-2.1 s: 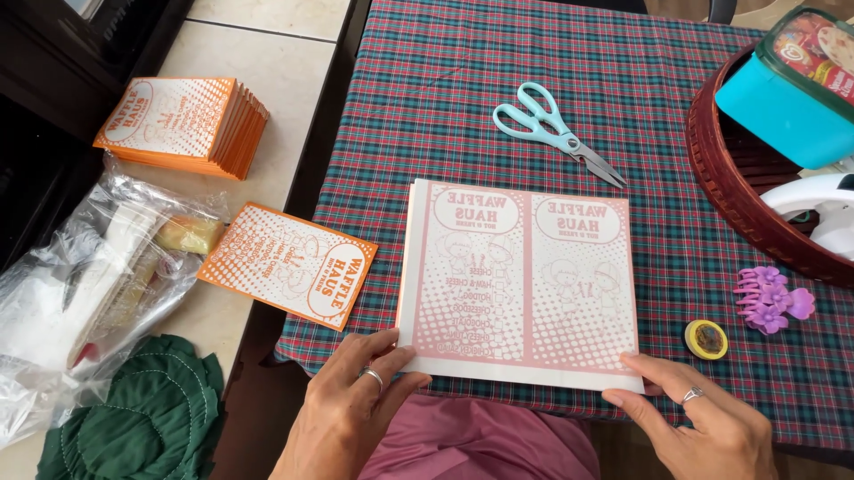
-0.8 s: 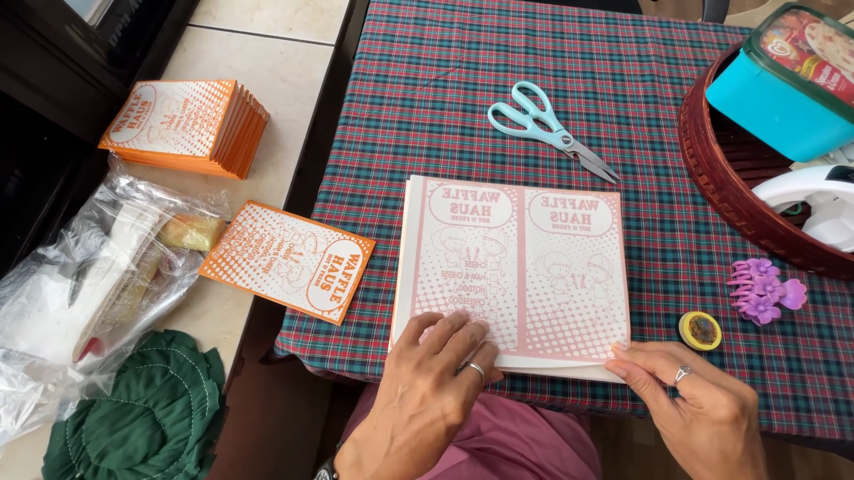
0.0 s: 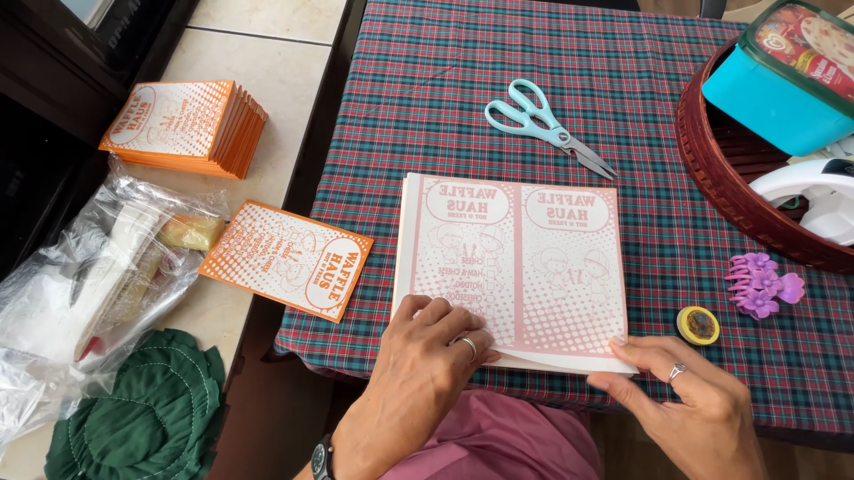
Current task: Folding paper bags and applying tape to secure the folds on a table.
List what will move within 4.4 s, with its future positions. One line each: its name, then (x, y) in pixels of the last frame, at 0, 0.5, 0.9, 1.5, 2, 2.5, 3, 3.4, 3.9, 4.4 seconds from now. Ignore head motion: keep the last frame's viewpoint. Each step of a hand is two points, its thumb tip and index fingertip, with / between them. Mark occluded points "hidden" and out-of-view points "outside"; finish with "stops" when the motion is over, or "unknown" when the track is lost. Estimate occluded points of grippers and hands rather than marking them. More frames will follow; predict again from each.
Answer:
left hand: (496, 338)/(482, 345) (497, 334)/(486, 343) (502, 336)/(484, 339) (442, 358)/(436, 338) (416, 361)/(404, 329) (416, 365)/(405, 339) (410, 349)/(406, 348) (412, 334)/(408, 328) (415, 330)/(408, 332) (416, 329)/(403, 333)
right hand: (595, 381)/(612, 349) (609, 362)/(615, 341) (599, 367)/(622, 341) (520, 351)/(523, 346) (522, 353)/(521, 345) (521, 353)/(521, 345) (518, 366)/(520, 347) (522, 351)/(529, 347) stops

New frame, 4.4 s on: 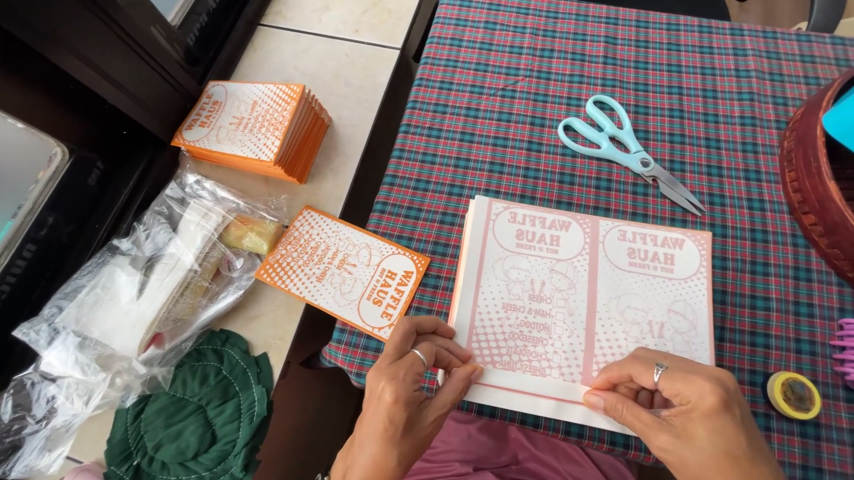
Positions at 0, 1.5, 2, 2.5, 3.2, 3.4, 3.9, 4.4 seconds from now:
small yellow tape roll: (794, 395) (794, 395) (794, 395) (794, 395) (794, 395) (794, 395) (796, 395) (642, 425)
left hand: (474, 367)/(460, 370) (527, 430)/(584, 397) (500, 403)/(607, 408) (489, 395)/(619, 417) (482, 388)/(618, 410) (490, 391)/(616, 408) (484, 392)/(613, 405) (476, 389)/(613, 408)
right hand: (590, 399)/(591, 392) (602, 404)/(627, 409) (635, 405)/(646, 411) (660, 415)/(668, 414) (676, 421)/(682, 415) (680, 416)/(686, 411) (768, 410)/(806, 401) (623, 444)/(633, 402)

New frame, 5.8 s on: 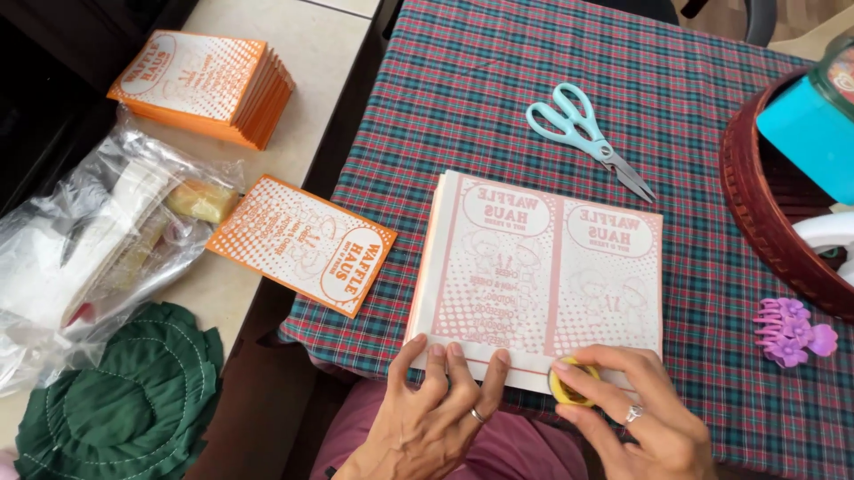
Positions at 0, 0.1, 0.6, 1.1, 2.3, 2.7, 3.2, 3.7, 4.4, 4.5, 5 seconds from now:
printed Waffle Haus paper sheet: (554, 281) (554, 283) (551, 282) (551, 282) (554, 279) (554, 282) (554, 277) (555, 283) (534, 287) (533, 287) (534, 265)
small yellow tape roll: (574, 381) (541, 378) (480, 353) (521, 369) (360, 309) (484, 351) hidden hidden (378, 306) stops
left hand: (467, 398)/(502, 357) (472, 400)/(501, 358) (479, 396)/(497, 356) (527, 403)/(523, 373) (365, 322)/(359, 303) (475, 402)/(488, 366) (392, 327)/(404, 304) (438, 359)/(428, 348) (451, 381)/(476, 353) (430, 370)/(457, 340) (535, 368)/(541, 343)
right hand: (559, 401)/(560, 366) (526, 396)/(528, 365) (490, 353)/(502, 321) (545, 378)/(532, 370) (524, 377)/(530, 367) (528, 378)/(531, 366) (524, 376)/(530, 362) (523, 392)/(527, 365) (517, 381)/(521, 374) (538, 378)/(537, 372) (624, 375)/(618, 364)

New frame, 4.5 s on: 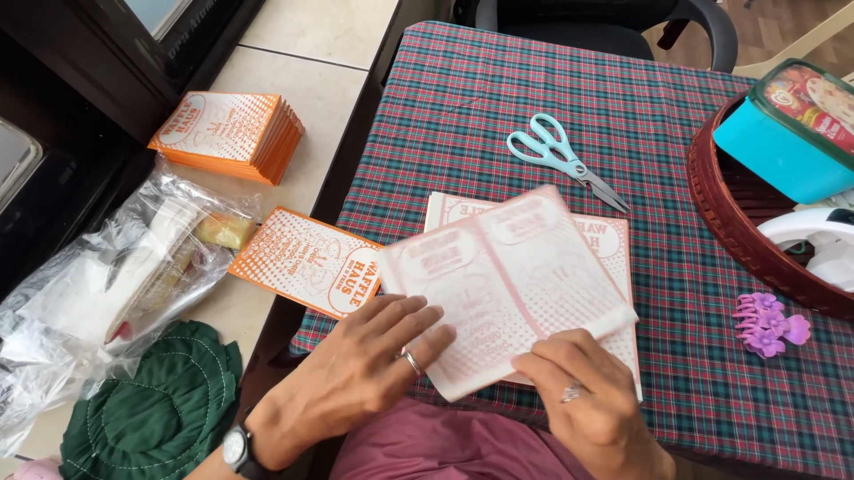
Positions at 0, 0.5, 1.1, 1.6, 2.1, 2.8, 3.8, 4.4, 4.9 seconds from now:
printed Waffle Haus paper sheet: (510, 283) (512, 266) (522, 265) stops
left hand: (425, 359)/(447, 332) (517, 354)/(523, 333) (545, 369)/(528, 362) (575, 363)/(574, 366) (582, 362)/(560, 365) (578, 361)/(557, 365) (576, 359)/(559, 359) (572, 358)/(561, 353) (564, 362)/(549, 351)
right hand: (520, 362)/(518, 357) (600, 360)/(593, 349) (599, 385)/(604, 371) (618, 387)/(621, 360) (615, 374)/(613, 373) (607, 372)/(614, 375) (606, 372)/(614, 376) (619, 401)/(605, 397) (586, 406)/(593, 384)

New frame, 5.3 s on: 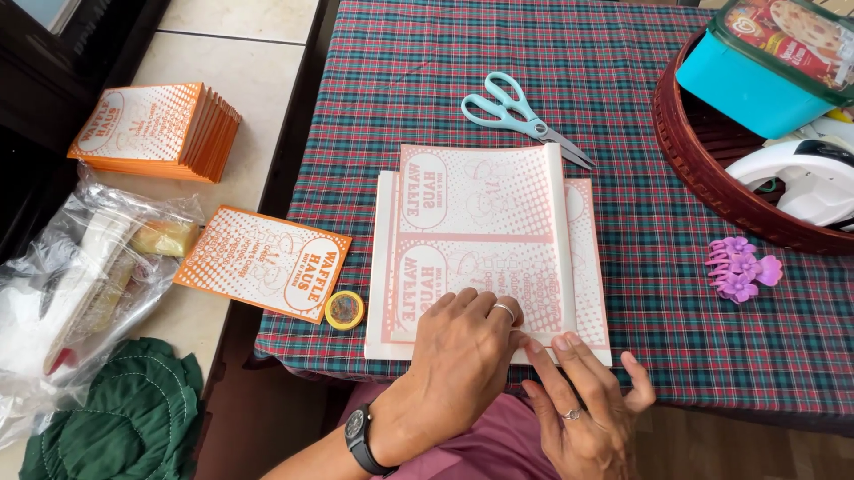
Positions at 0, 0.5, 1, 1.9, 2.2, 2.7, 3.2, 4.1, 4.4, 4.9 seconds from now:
small yellow tape roll: (344, 309) (344, 309) (344, 309) (344, 309) (344, 309) (344, 309) (332, 297) (478, 342) (437, 335) (368, 324)
left hand: (522, 327)/(508, 327) (443, 332)/(416, 337) (411, 332)/(394, 338) (428, 369)/(438, 343) (418, 382)/(429, 338) (397, 389)/(423, 353) (347, 306)/(325, 270) (485, 359)/(478, 314) (388, 348)/(379, 310) (373, 334)/(354, 298)
right hand: (528, 379)/(534, 349) (522, 376)/(524, 348) (514, 372)/(508, 348) (528, 372)/(508, 346) (531, 377)/(510, 346) (524, 377)/(499, 349) (528, 374)/(500, 350) (531, 371)/(518, 349) (555, 370)/(553, 348) (565, 368)/(557, 344)

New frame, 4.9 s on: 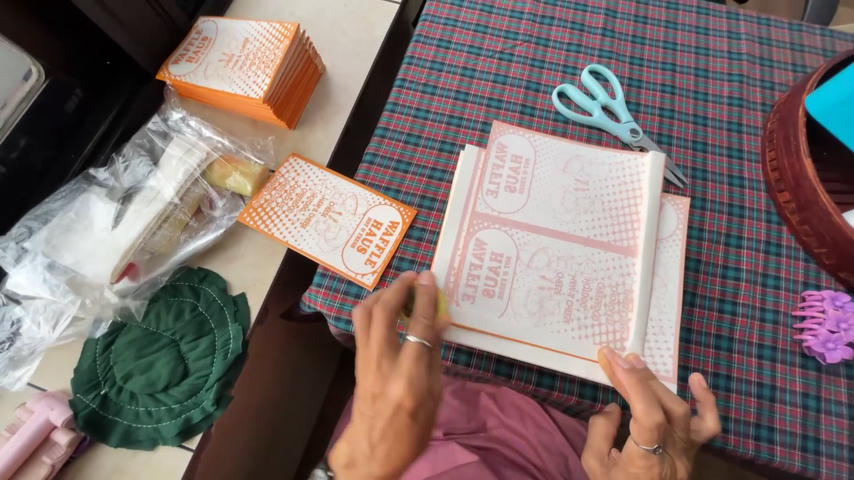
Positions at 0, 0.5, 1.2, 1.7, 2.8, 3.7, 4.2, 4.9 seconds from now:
printed Waffle Haus paper sheet: (562, 236) (561, 236) (564, 243) (574, 250) (535, 256) (525, 417) (517, 477) (509, 456)
small yellow tape roll: (438, 305) (428, 300) (581, 370) (636, 391) (763, 393) (812, 421) stops
left hand: (438, 317)/(429, 276) (423, 313)/(418, 275) (549, 381)/(538, 341) (552, 385)/(546, 349) (613, 418)/(630, 390) outside (590, 457)/(601, 418) (544, 409)/(531, 408)
right hand: (624, 393)/(625, 367) (629, 397)/(625, 367) (552, 378)/(576, 365) (601, 382)/(621, 380) (729, 390)/(742, 377) (621, 438)/(629, 423) (586, 467)/(587, 447) outside/(570, 455)

